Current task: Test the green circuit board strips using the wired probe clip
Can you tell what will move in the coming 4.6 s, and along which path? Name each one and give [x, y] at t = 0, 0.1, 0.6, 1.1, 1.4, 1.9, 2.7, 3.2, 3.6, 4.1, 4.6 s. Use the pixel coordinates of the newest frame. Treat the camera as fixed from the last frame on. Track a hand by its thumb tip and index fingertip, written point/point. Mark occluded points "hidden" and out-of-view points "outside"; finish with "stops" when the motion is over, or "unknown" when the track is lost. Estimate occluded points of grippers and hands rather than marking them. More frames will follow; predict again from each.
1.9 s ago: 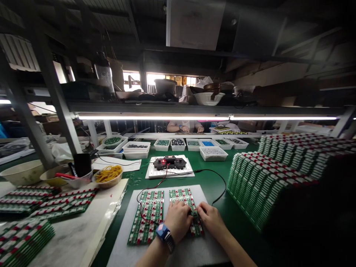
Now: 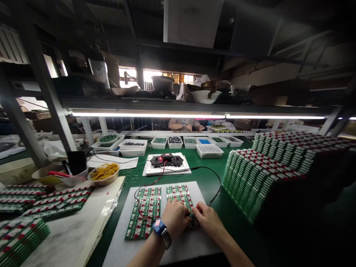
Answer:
probe clip with red and black wires: [190, 215] [189, 214] [190, 215] [190, 215] [189, 216] [189, 216] [190, 215] [191, 218] [190, 221] stops
black test cable with plug: [197, 212] [196, 213] [197, 212] [197, 212] [198, 212] [198, 212] [198, 212] [200, 216] [200, 221] stops
left hand: [189, 218]/[189, 219] [189, 218]/[188, 220] [189, 219]/[189, 217] [189, 218]/[189, 216] [189, 218]/[189, 216] [189, 218]/[189, 216] [190, 218]/[189, 216] [192, 221]/[191, 219] [192, 228]/[191, 225] stops
right hand: [194, 208]/[195, 215] [192, 209]/[195, 215] [194, 207]/[196, 216] [195, 206]/[197, 217] [195, 206]/[197, 217] [196, 206]/[198, 217] [196, 208]/[198, 217] [198, 212]/[197, 219] [199, 218]/[198, 224] [198, 216]/[197, 222] [195, 216]/[197, 223]

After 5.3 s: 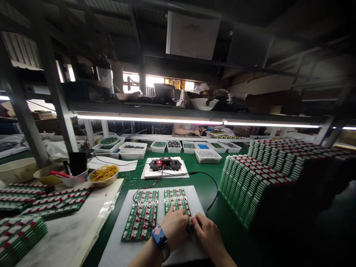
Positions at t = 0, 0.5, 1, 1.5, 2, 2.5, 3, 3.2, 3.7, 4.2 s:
probe clip with red and black wires: [189, 225] [188, 227] [188, 227] [188, 227] [188, 227] [178, 223] [177, 226] stops
black test cable with plug: [196, 221] [196, 223] [196, 223] [196, 223] [195, 224] [189, 221] [188, 225] stops
left hand: [186, 232]/[187, 228] [185, 232]/[190, 228] [185, 234]/[190, 228] [185, 233]/[190, 227] [185, 231]/[188, 227] [179, 226]/[182, 222] [179, 230]/[181, 227] [179, 230]/[181, 226] [178, 232]/[180, 228] [176, 231]/[179, 230]
right hand: [193, 217]/[194, 227] [194, 218]/[195, 228] [194, 218]/[195, 228] [195, 218]/[195, 228] [193, 218]/[193, 227] [187, 217]/[185, 221] [186, 222]/[183, 224] [186, 223]/[183, 224] [186, 222]/[184, 227] [183, 220]/[184, 227]

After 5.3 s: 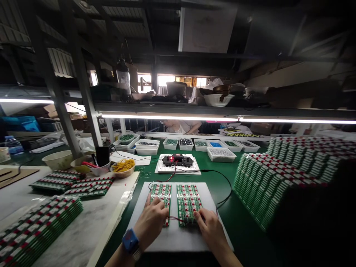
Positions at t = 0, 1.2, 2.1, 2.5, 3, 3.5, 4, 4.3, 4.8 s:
probe clip with red and black wires: [186, 220] [192, 221] [191, 213] [190, 213] [189, 214] [189, 213] stops
black test cable with plug: [197, 216] [199, 217] [199, 212] [198, 212] [198, 212] [198, 211] [195, 208] stops
left hand: [165, 214]/[168, 221] [190, 225]/[194, 222] [189, 214]/[192, 211] [189, 215]/[193, 211] [188, 216]/[193, 212] [187, 215]/[191, 213] [186, 213]/[191, 213] [186, 214]/[190, 211] [185, 217]/[188, 212]
right hand: [196, 210]/[198, 222] [198, 212]/[197, 221] [198, 209]/[195, 212] [198, 211]/[195, 213] [197, 210]/[195, 214] [196, 208]/[195, 213] [192, 204]/[195, 211] stops

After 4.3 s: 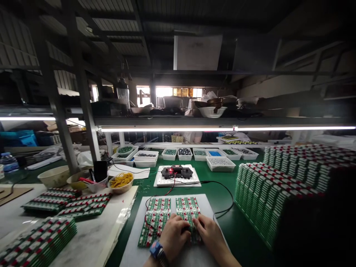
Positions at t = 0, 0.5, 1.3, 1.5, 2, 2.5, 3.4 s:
probe clip with red and black wires: [188, 229] [188, 229] [190, 231] [189, 231] [189, 231] [190, 222] [189, 223]

